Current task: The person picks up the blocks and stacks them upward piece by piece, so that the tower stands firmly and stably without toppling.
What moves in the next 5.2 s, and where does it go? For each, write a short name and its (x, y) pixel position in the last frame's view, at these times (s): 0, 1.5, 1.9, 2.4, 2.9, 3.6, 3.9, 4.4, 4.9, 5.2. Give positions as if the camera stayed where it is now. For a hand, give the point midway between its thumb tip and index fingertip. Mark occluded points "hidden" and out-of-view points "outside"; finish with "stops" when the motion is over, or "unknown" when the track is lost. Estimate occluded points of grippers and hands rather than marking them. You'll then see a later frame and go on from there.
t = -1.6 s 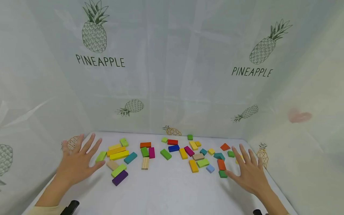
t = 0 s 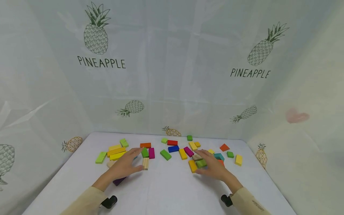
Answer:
striped wooden block: (146, 164) (146, 165) (146, 167) (153, 172) (160, 177) (163, 178) stops
golden yellow block: (193, 166) (192, 166) (192, 167) (188, 171) (180, 177) (172, 179) stops
left hand: (143, 160) (146, 169) (148, 171) (155, 176) (164, 181) (166, 183) stops
right hand: (196, 163) (192, 170) (191, 171) (186, 174) (177, 180) (171, 183) (171, 183) (170, 183) (171, 181) (181, 166)

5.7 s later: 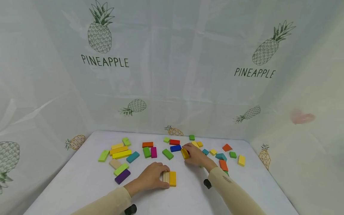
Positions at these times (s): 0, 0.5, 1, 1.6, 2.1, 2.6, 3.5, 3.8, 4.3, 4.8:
golden yellow block: (185, 153) (185, 156) (186, 166) (182, 179) (179, 179) stops
right hand: (184, 156) (184, 159) (184, 169) (180, 183) (176, 184) (175, 184) (178, 179) (194, 168) (208, 165) (204, 167)

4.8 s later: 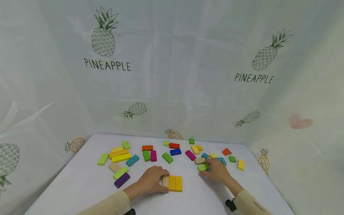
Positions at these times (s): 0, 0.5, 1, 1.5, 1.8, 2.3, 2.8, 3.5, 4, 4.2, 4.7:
lime green block: (203, 167) (203, 169) (203, 172) (195, 179) (190, 183) (186, 183) stops
right hand: (204, 171) (203, 172) (202, 175) (194, 183) (188, 187) (183, 188) (181, 188) (181, 186) (180, 167) (176, 164) (170, 162)

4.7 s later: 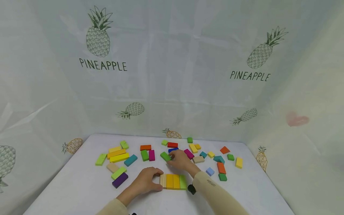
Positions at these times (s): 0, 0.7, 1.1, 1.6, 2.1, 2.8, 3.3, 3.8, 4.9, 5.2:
green block: (166, 156) (168, 159) (171, 167) (168, 170) stops
plain beige wooden block: (198, 159) (198, 159) (198, 159) (198, 159) (198, 159) (198, 159) (198, 159) (198, 159) (191, 166) (187, 169)
right hand: (168, 161) (170, 163) (174, 170) (172, 172) (170, 173) (170, 173) (187, 166) (200, 162) (194, 169) (188, 171)

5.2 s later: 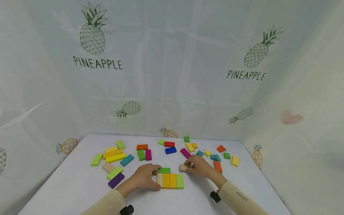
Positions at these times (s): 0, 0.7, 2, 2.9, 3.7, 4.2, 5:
plain beige wooden block: (184, 168) (177, 170) stops
magenta block: (185, 153) (185, 153) (185, 153) (185, 153) (184, 152) (186, 154) (177, 183)
right hand: (185, 170) (178, 172) (175, 182) (176, 178) (186, 156) (189, 157) (179, 188)

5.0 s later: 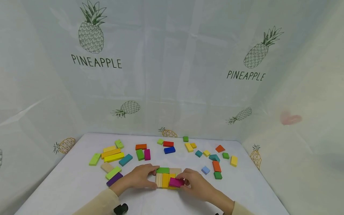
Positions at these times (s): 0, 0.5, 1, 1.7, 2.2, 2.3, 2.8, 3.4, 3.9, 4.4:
magenta block: (176, 183) (167, 192) (164, 192) stops
pale yellow block: (189, 147) (189, 147) (189, 147) (189, 147) (189, 147) (189, 147) (189, 147) (188, 146) (186, 149) (185, 153)
right hand: (178, 188) (168, 197) (165, 198) (164, 198) (169, 186) (174, 177) (190, 151) (190, 150) (190, 153) (189, 156)

